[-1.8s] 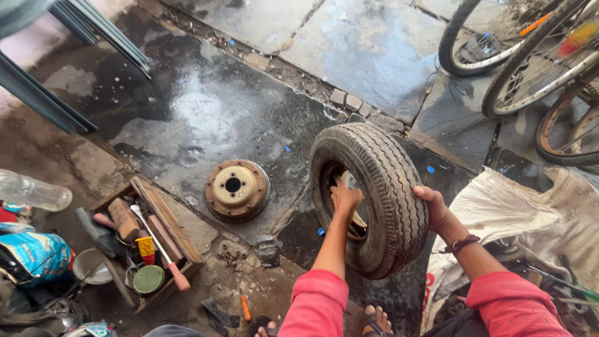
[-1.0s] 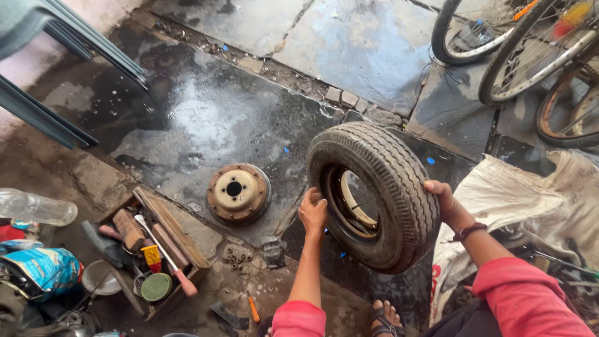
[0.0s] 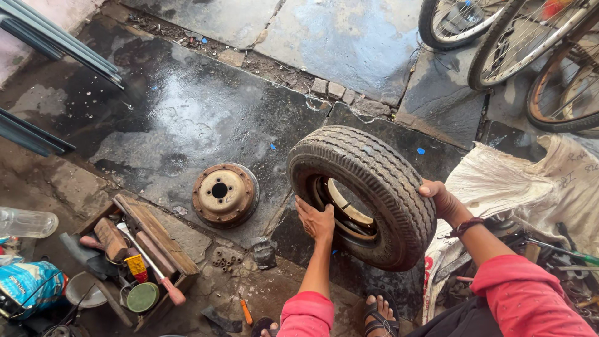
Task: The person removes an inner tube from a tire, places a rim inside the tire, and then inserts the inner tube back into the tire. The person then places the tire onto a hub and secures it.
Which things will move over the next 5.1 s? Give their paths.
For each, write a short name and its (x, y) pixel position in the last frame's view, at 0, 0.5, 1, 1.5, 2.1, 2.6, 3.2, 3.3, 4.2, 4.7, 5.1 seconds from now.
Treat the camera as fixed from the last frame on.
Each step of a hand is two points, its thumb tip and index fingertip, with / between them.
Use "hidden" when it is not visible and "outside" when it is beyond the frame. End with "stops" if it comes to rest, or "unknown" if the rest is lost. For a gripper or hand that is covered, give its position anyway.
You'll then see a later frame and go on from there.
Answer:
black tire with rusty rim: (361, 198) (351, 203) (351, 200) (348, 202) (349, 200) (346, 197) (341, 195) (340, 197) (340, 201) (331, 195) (320, 192)
left hand: (330, 203)/(292, 194) (331, 216)/(288, 207) (330, 206)/(291, 190) (317, 195)/(283, 184) (306, 168)/(280, 159) (310, 159)/(281, 144) (299, 181)/(260, 185) (298, 181)/(260, 183) (296, 183)/(258, 183) (296, 188)/(253, 183) (336, 183)/(326, 141)
right hand: (420, 187)/(386, 176) (401, 196)/(366, 177) (396, 195)/(363, 172) (391, 199)/(360, 170) (392, 196)/(363, 169) (383, 189)/(358, 162) (338, 246)/(330, 230) (323, 241)/(316, 213) (286, 221)/(297, 180) (288, 218)/(285, 192) (293, 229)/(289, 199)

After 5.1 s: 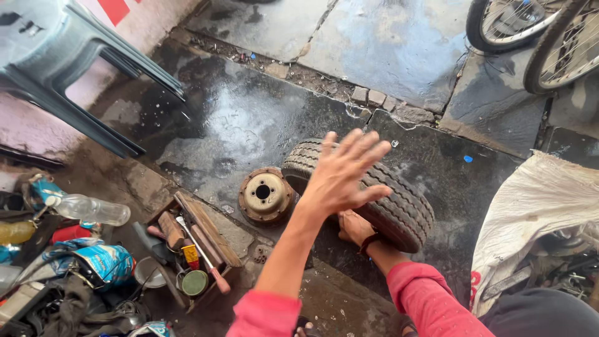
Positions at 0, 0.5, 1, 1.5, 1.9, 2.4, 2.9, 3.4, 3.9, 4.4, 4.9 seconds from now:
black tire with rusty rim: (360, 197) (371, 197) (345, 209) (326, 215) (326, 213) (324, 211) (321, 211) (328, 208) (337, 197) (338, 204) (337, 209)
left hand: (377, 186)/(367, 145) (427, 174)/(387, 140) (342, 204)/(311, 176) (291, 228)/(270, 200) (290, 226)/(269, 199) (287, 224)/(267, 198) (282, 222)/(264, 197) (283, 220)/(267, 197) (303, 201)/(284, 181) (305, 204)/(286, 183) (309, 200)/(288, 179)
right hand: (333, 231)/(330, 202) (360, 237)/(353, 213) (339, 250)/(326, 221) (323, 256)/(314, 233) (316, 254)/(308, 230) (315, 258)/(307, 235) (314, 247)/(300, 231) (314, 260)/(310, 242) (308, 238)/(305, 226) (304, 242)/(295, 235) (313, 250)/(299, 237)

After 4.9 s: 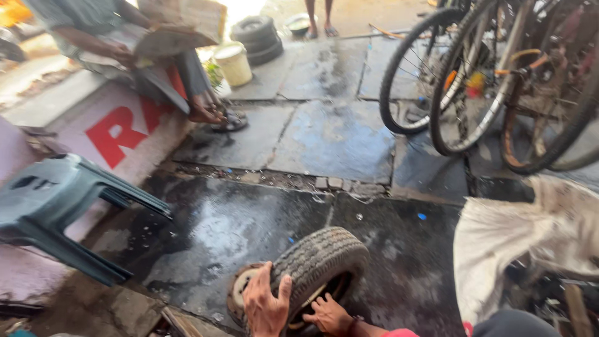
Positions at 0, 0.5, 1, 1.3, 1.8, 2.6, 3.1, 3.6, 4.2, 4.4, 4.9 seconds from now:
black tire with rusty rim: (314, 279) (309, 281) (304, 281) (301, 280) (322, 260) (325, 288) (329, 289) (343, 290) (333, 296) (335, 298) (334, 305)
left hand: (287, 276)/(267, 261) (287, 266)/(270, 254) (267, 270)/(254, 261) (260, 269)/(248, 261) (318, 225)/(294, 212) (315, 268)/(290, 241) (335, 271)/(310, 241) (347, 273)/(313, 236) (339, 263)/(309, 235) (340, 272)/(313, 239) (335, 295)/(310, 257)
right hand: (300, 326)/(285, 316) (325, 322)/(310, 300) outside/(269, 306) outside/(263, 303) (287, 331)/(291, 292) (337, 332)/(321, 324) outside/(322, 324) outside/(314, 312) outside/(347, 323) outside/(346, 328) outside

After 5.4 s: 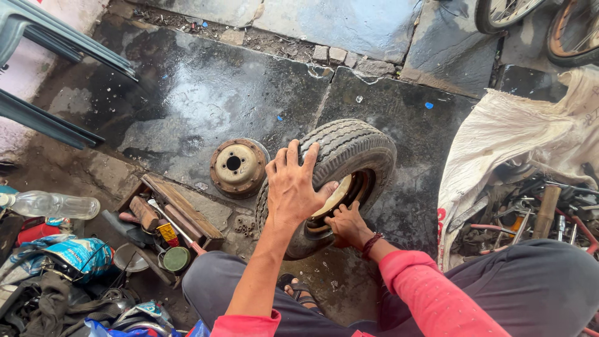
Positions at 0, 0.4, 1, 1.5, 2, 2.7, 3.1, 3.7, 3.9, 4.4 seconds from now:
left hand: (334, 186)/(314, 143) (337, 185)/(317, 144) (333, 186)/(315, 144) (322, 190)/(302, 149) (313, 204)/(291, 163) (298, 200)/(276, 161) (300, 196)/(279, 159) (307, 203)/(288, 162) stops
right hand: (333, 233)/(326, 221) (351, 219)/(338, 206) (344, 235)/(319, 218) (340, 250)/(313, 224) (324, 249)/(312, 232) (296, 251)/(284, 227) (330, 238)/(306, 219) (318, 244)/(303, 224) (321, 239)/(300, 218) (303, 251)/(286, 234)

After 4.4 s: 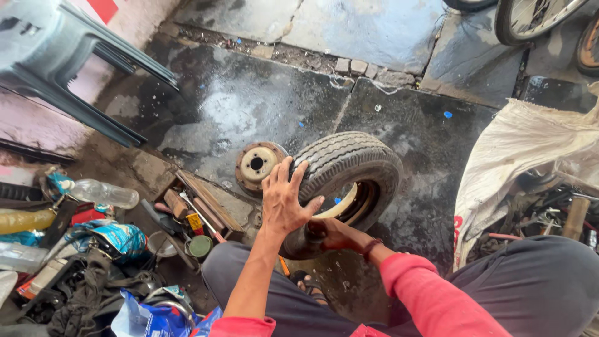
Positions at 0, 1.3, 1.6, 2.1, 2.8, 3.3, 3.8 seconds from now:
black tire with rusty rim: (339, 194) (349, 196) (355, 190) (341, 193) (332, 200) (331, 196) (331, 194)
left hand: (321, 199)/(305, 161) (353, 203)/(342, 158) (365, 190)/(356, 145) (329, 199)/(318, 158) (294, 204)/(253, 185) (300, 189)/(254, 179) (303, 194)/(260, 178)
right hand: (315, 245)/(300, 228) (359, 227)/(358, 216) (366, 220)/(365, 209) (316, 244)/(305, 219) (339, 204)/(336, 143) (328, 198)/(330, 145) (330, 190)/(337, 137)

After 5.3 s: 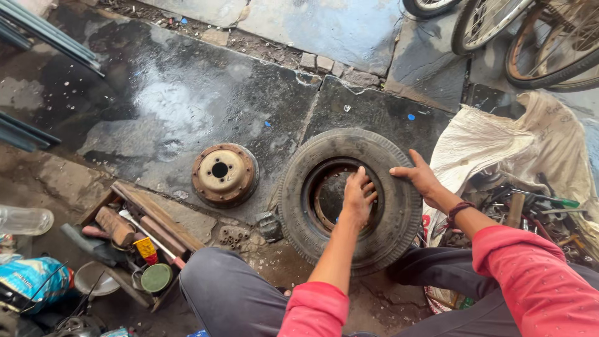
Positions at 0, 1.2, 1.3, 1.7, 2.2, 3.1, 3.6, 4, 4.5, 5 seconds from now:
black tire with rusty rim: (349, 200) (351, 198) (346, 197) (345, 200) (342, 201) (332, 201) (329, 201) (330, 202) (335, 201) (346, 203)
left hand: (361, 166)/(362, 164) (285, 171)/(277, 165) (271, 176)/(261, 169) (290, 190)/(262, 166) (304, 185)/(282, 148) (296, 251)/(307, 230) (294, 238)/(304, 223) (279, 232)/(286, 215) (304, 222)/(307, 219) (273, 186)/(261, 184)
right hand: (389, 167)/(407, 147) (384, 170)/(401, 138) (382, 173)/(399, 138) (377, 173)/(394, 141) (369, 176)/(387, 142) (364, 191)/(374, 143) (355, 193)/(364, 144) (355, 193)/(365, 144) (374, 199)/(381, 146) (392, 204)/(401, 151)

